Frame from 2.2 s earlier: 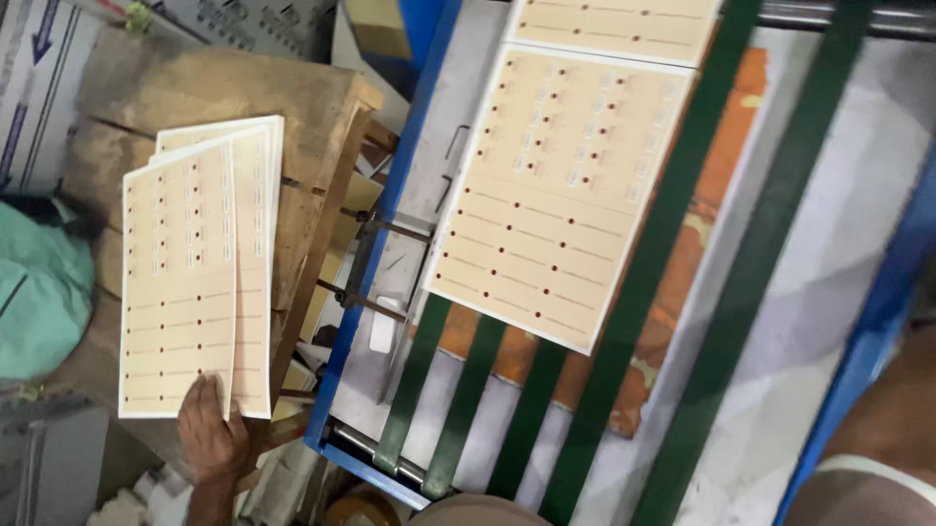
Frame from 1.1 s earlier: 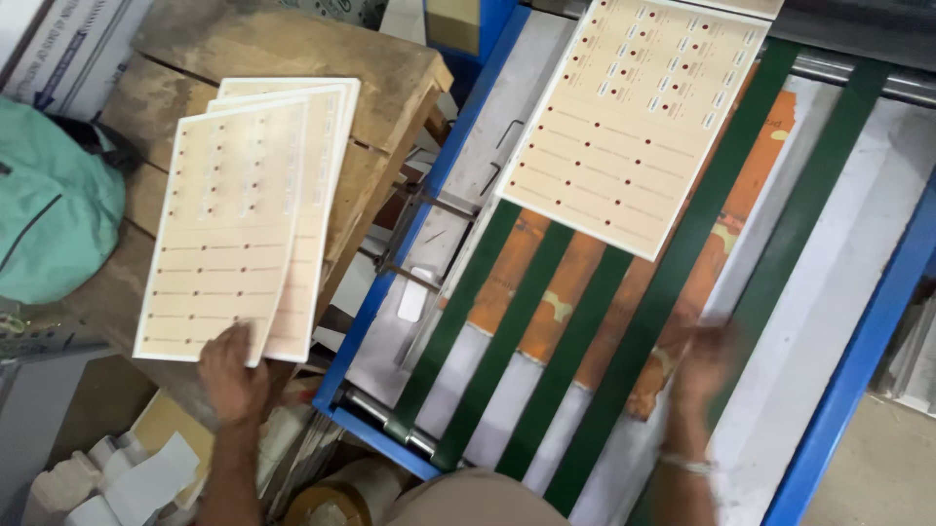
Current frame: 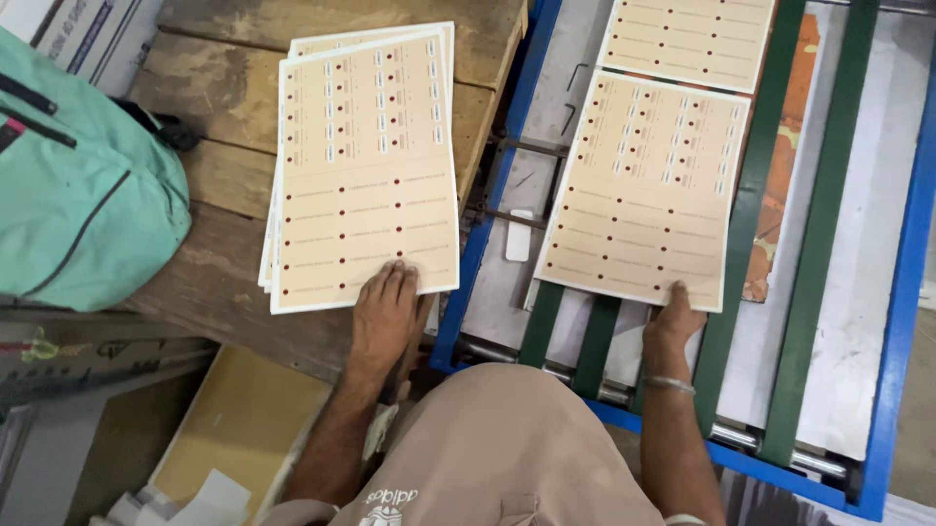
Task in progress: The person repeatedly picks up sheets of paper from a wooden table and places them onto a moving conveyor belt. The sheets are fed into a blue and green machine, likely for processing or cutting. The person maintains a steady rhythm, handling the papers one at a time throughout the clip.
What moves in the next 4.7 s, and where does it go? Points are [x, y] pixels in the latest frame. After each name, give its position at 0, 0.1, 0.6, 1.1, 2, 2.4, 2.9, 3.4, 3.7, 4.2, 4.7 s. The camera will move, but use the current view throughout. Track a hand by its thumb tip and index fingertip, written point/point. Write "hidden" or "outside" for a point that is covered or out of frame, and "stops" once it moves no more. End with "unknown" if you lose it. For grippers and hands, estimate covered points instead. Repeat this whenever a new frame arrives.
cream printed paper sheet: [648, 190] [654, 180] [669, 155] [694, 109] [694, 109] [694, 109] [694, 109] [694, 109] [694, 109] [694, 109] hidden
cream printed paper sheet: [366, 172] [366, 172] [366, 172] [370, 163] [672, 219] [650, 256] [655, 208] [712, 75] stops
cream printed paper sheet: hidden hidden hidden hidden [371, 165] [371, 165] [371, 165] [371, 165] [368, 174] [491, 157] [680, 232]
left hand: [413, 294]/[409, 269] [411, 298]/[412, 277] [412, 306]/[418, 281] [407, 292]/[412, 260] [430, 291]/[428, 268] [431, 303]/[436, 270] [425, 305]/[432, 273] [427, 311]/[431, 272] [418, 308]/[426, 273] [530, 328]/[534, 278] [438, 281]/[434, 254]
right hand: [674, 285]/[695, 275] [685, 272]/[705, 261] [686, 280]/[676, 279] [574, 295]/[562, 284] [717, 325]/[729, 309] [673, 373]/[677, 364] [681, 316]/[682, 307] [662, 332]/[654, 329] [637, 336]/[627, 328] [559, 277]/[553, 264] [721, 339]/[731, 330]

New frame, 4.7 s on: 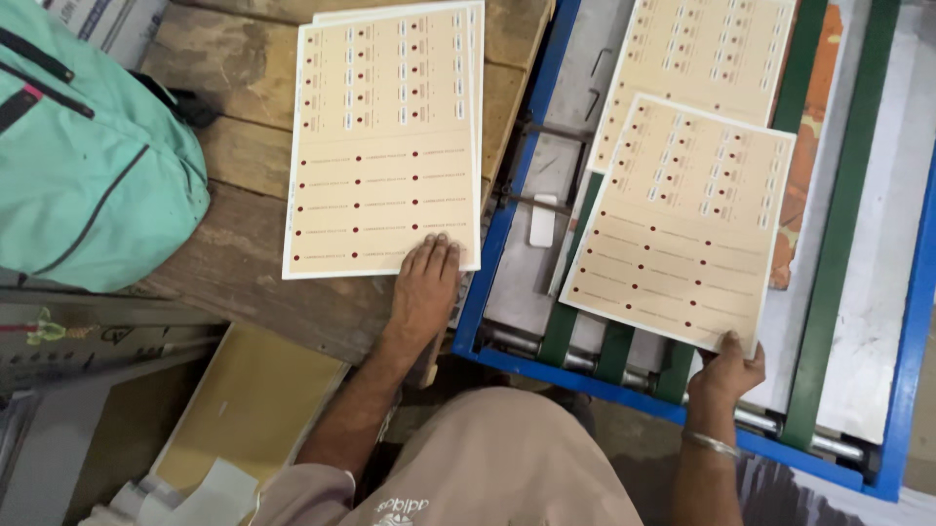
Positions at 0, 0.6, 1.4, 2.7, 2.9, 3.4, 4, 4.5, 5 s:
cream printed paper sheet: [684, 222] [670, 296] [703, 244] stops
cream printed paper sheet: [385, 143] [385, 143] [370, 202] [628, 284] [660, 295] [637, 372] [661, 364] [663, 321] [663, 321]
left hand: [457, 271]/[454, 245] [451, 275]/[448, 255] [452, 284]/[442, 261] [453, 292]/[439, 255] [446, 281]/[443, 257] [450, 287]/[444, 260] [449, 294]/[445, 263] [448, 295]/[438, 266] [439, 301]/[439, 269]
right hand: [730, 334]/[740, 326] [681, 382]/[685, 373] [686, 357]/[720, 355] [685, 342]/[699, 329] [703, 351]/[716, 349] [667, 414]/[679, 402] [676, 380]/[681, 372] [679, 372]/[667, 367] [645, 375]/[635, 368]

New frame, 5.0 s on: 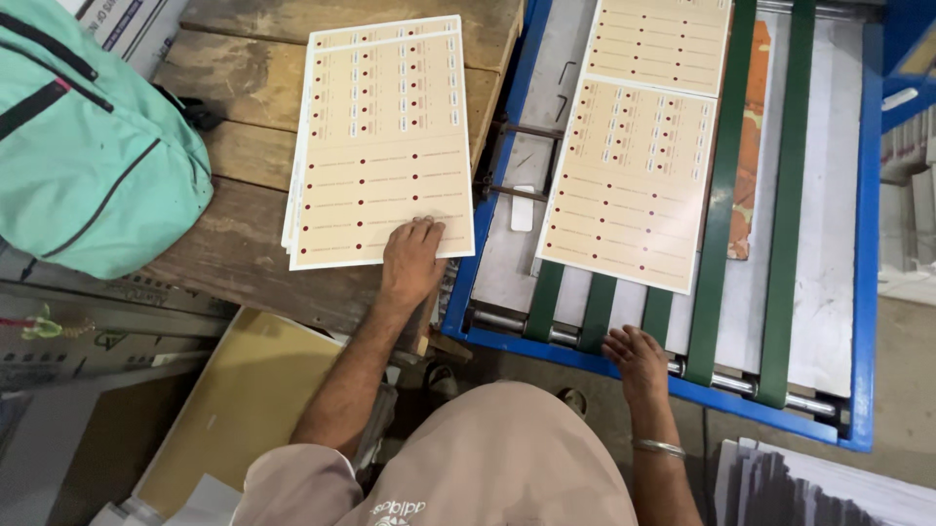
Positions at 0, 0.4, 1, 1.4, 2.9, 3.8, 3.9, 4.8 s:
cream printed paper sheet: [383, 149] [474, 182] [648, 235] [635, 233] [636, 205] [671, 37] stops
cream printed paper sheet: hidden [323, 153] [323, 153] [323, 153] [323, 153] [485, 183] [503, 179] [634, 239]
left hand: [441, 257]/[441, 226] [527, 310]/[535, 274] [452, 240]/[453, 225] [459, 252]/[454, 226] [452, 251]/[446, 225] [546, 320]/[546, 266] [537, 305]/[526, 257] [466, 257]/[454, 227]
right hand: [634, 329]/[625, 327] [556, 294]/[543, 287] [701, 329]/[708, 320] [686, 332]/[696, 326] [686, 305]/[674, 308] [555, 280]/[546, 270] [583, 281]/[577, 277] [672, 350]/[678, 345]

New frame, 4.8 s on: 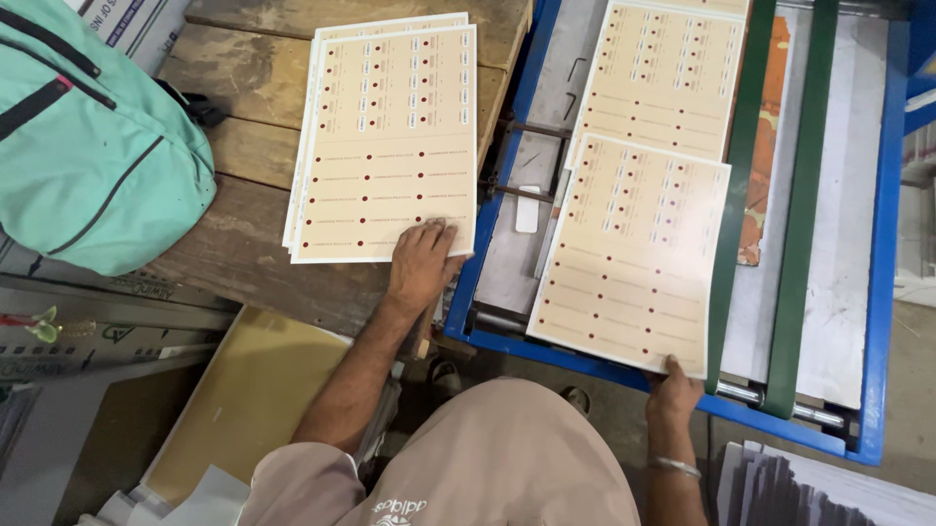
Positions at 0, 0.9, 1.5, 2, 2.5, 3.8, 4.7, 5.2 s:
cream printed paper sheet: [633, 251] [638, 242] [670, 68] stops
cream printed paper sheet: [389, 143] [389, 143] [389, 143] [457, 186] [614, 207] [628, 265] [639, 196] [639, 196]
cream printed paper sheet: hidden hidden hidden [369, 150] [369, 150] [369, 150] [369, 150] [437, 182]
left hand: [464, 258]/[452, 228] [455, 256]/[447, 223] [446, 263]/[445, 227] [516, 294]/[526, 256] [459, 250]/[446, 214] [446, 252]/[447, 224] [444, 258]/[440, 225] [502, 279]/[508, 244]
right hand: [671, 354]/[678, 348] [668, 333]/[670, 330] [665, 329]/[653, 329] [557, 300]/[543, 286] [682, 302]/[682, 295] [661, 376]/[662, 367] [663, 336]/[651, 336] [559, 305]/[548, 293]

